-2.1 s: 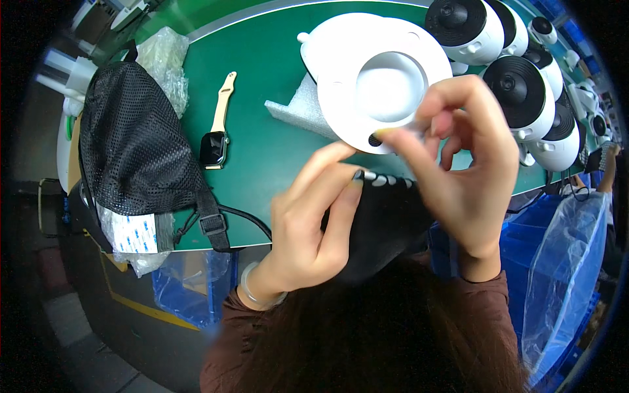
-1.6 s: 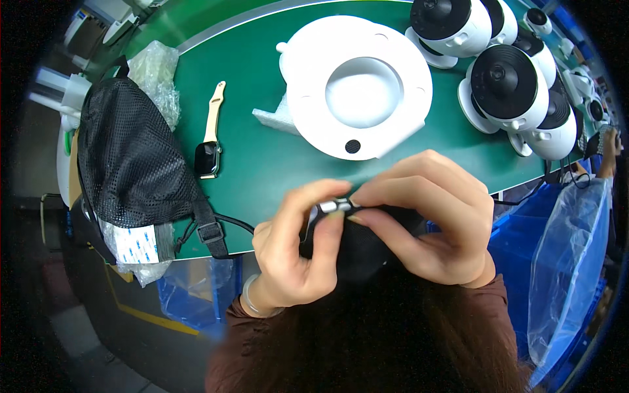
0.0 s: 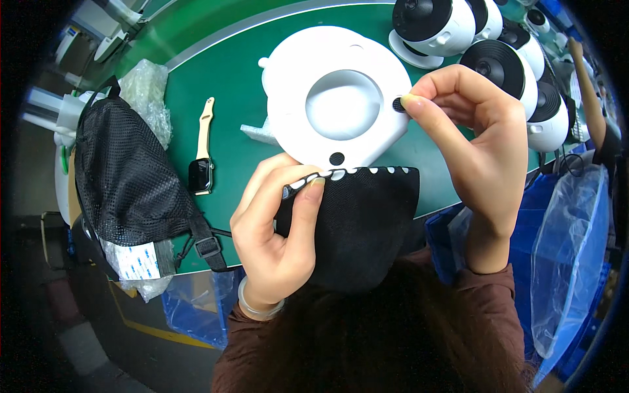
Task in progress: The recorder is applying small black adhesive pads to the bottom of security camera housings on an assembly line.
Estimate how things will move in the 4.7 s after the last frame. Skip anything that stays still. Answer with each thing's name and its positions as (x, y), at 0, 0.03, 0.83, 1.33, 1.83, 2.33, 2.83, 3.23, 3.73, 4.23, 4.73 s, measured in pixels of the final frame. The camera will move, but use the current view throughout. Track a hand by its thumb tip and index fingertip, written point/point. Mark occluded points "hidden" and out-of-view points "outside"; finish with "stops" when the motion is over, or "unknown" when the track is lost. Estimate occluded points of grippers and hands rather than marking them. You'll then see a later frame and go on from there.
black sheet of adhesive pads: (356, 224) (354, 224) (342, 239) (343, 253) (332, 238) (361, 207) (358, 204) (345, 214) (337, 242) (337, 244) (319, 235)
left hand: (310, 184)/(309, 172) (311, 184)/(310, 172) (278, 228)/(280, 213) (323, 230)/(317, 217) (315, 217)/(303, 207) (325, 186)/(320, 171) (329, 184)/(322, 167) (315, 196)/(309, 180) (312, 221)/(304, 204) (314, 220)/(303, 207) (297, 208)/(285, 199)
right hand: (407, 100)/(413, 96) (407, 100)/(413, 96) (407, 185)/(418, 135) (370, 222)/(370, 216) (373, 230)/(377, 234) (374, 51)/(375, 44) (367, 49)/(372, 42) (406, 27)/(387, 5) (376, 208)/(367, 194) (373, 203)/(370, 192) (364, 210)/(365, 206)

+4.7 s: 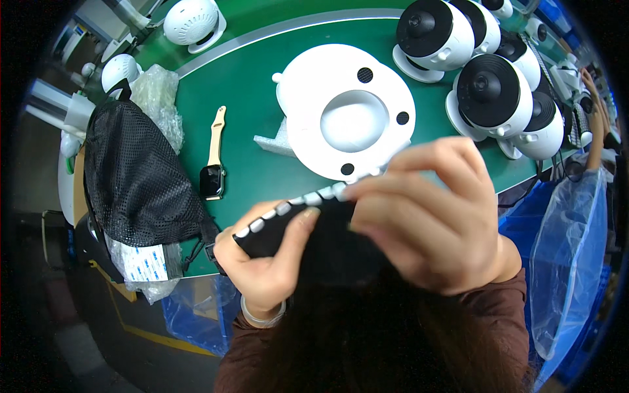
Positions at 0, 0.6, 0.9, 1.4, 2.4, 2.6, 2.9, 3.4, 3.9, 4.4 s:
white round camera housing with ring base: (345, 111) (338, 104) (341, 105) (346, 107) (225, 24) (223, 10) outside outside outside outside
white round camera housing with ring base: (121, 73) (121, 73) (121, 73) (121, 73) (121, 73) (121, 73) (121, 73) (121, 73) outside (309, 29)
black sheet of adhesive pads: (329, 239) (335, 231) (337, 234) (337, 230) (324, 241) (328, 242) (332, 254) (336, 257) (334, 258) (331, 241)
left hand: (309, 214)/(298, 205) (332, 211)/(328, 194) (333, 214)/(326, 198) (331, 214)/(325, 199) (312, 243)/(310, 229) (318, 251)/(315, 236) (322, 259)/(320, 242) (323, 260)/(321, 244) (322, 258)/(321, 241) (308, 241)/(303, 228)
right hand: (373, 216)/(374, 210) (348, 130)/(349, 119) (345, 130)/(346, 119) (345, 120)/(351, 76) (206, 18)/(211, 6) (223, 23)/(225, 14) (280, 17)/(271, 13) outside (209, 38)/(226, 14) (275, 15)/(323, 13)

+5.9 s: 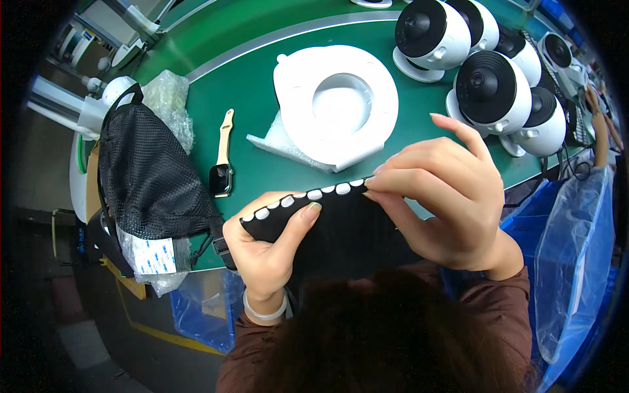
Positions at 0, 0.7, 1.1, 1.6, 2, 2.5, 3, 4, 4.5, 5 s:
white round camera housing with ring base: (336, 104) (334, 98) (330, 98) (327, 100) (327, 99) (326, 102) (324, 114) stops
black sheet of adhesive pads: (339, 228) (356, 220) (353, 212) (355, 216) (353, 213) (347, 212) (343, 230) (357, 222) (352, 221) (355, 233)
small black round pad: hidden (329, 141) (326, 151) (327, 156) (324, 151) (312, 157) (301, 163) stops
left hand: (313, 211)/(306, 199) (339, 196)/(340, 181) (338, 187)/(334, 170) (341, 189)/(338, 171) (338, 186)/(335, 170) (326, 188)/(322, 174) (308, 223)/(247, 192) (316, 203)/(314, 189) (317, 200)/(314, 188) (302, 229)/(297, 215)
right hand: (388, 189)/(384, 183) (351, 140)/(351, 128) (351, 144)/(348, 136) (349, 147)/(349, 140) (347, 146)/(349, 139) (385, 164)/(334, 153) (372, 212)/(372, 196) (386, 139)/(386, 130) (380, 141)/(384, 132) (405, 158)/(411, 108)

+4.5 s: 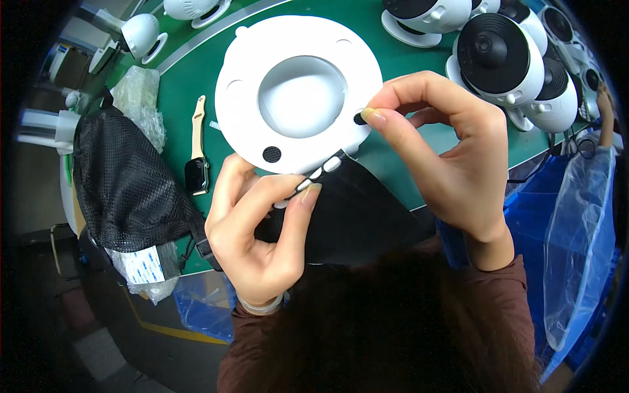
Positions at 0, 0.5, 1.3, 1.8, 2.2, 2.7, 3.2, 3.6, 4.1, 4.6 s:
white round camera housing with ring base: (298, 93) (298, 90) (298, 90) (298, 90) (296, 82) (296, 83) (294, 84) (294, 84) (290, 78) (287, 83)
black sheet of adhesive pads: (346, 214) (350, 230) (356, 243) (341, 222) (344, 207) (343, 205) (323, 243) (323, 236) (332, 201) (326, 207)
small black round pad: hidden hidden hidden hidden hidden hidden hidden hidden (275, 91) (254, 91)
left hand: (303, 192)/(296, 178) (287, 228)/(278, 214) (324, 220)/(315, 214) (285, 207)/(282, 199) (301, 191)/(296, 178) (295, 196)/(287, 183) (289, 235)/(284, 217) (291, 228)/(283, 213) (277, 197)/(270, 181) (287, 188)/(279, 170)
right hand: (375, 116)/(379, 104) (410, 137)/(414, 71) (395, 202)/(390, 183) (402, 88)/(402, 75) (364, 43)/(363, 41) (367, 32)/(366, 11) (347, 218)/(337, 200) (352, 204)/(344, 182) (302, 81)/(298, 58) (270, 74)/(276, 61)

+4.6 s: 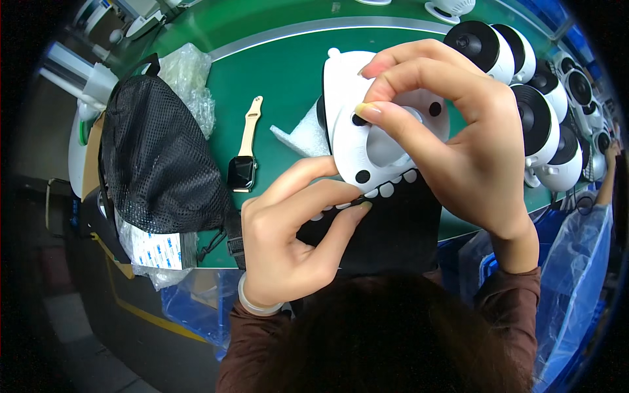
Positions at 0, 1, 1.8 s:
white round camera housing with ring base: (375, 118) outside outside
black sheet of adhesive pads: (385, 228) (377, 236) (379, 252)
left hand: (351, 206)/(353, 189) (337, 235)/(334, 224) (343, 253)/(338, 243)
right hand: (378, 110)/(385, 101) outside (375, 1)/outside

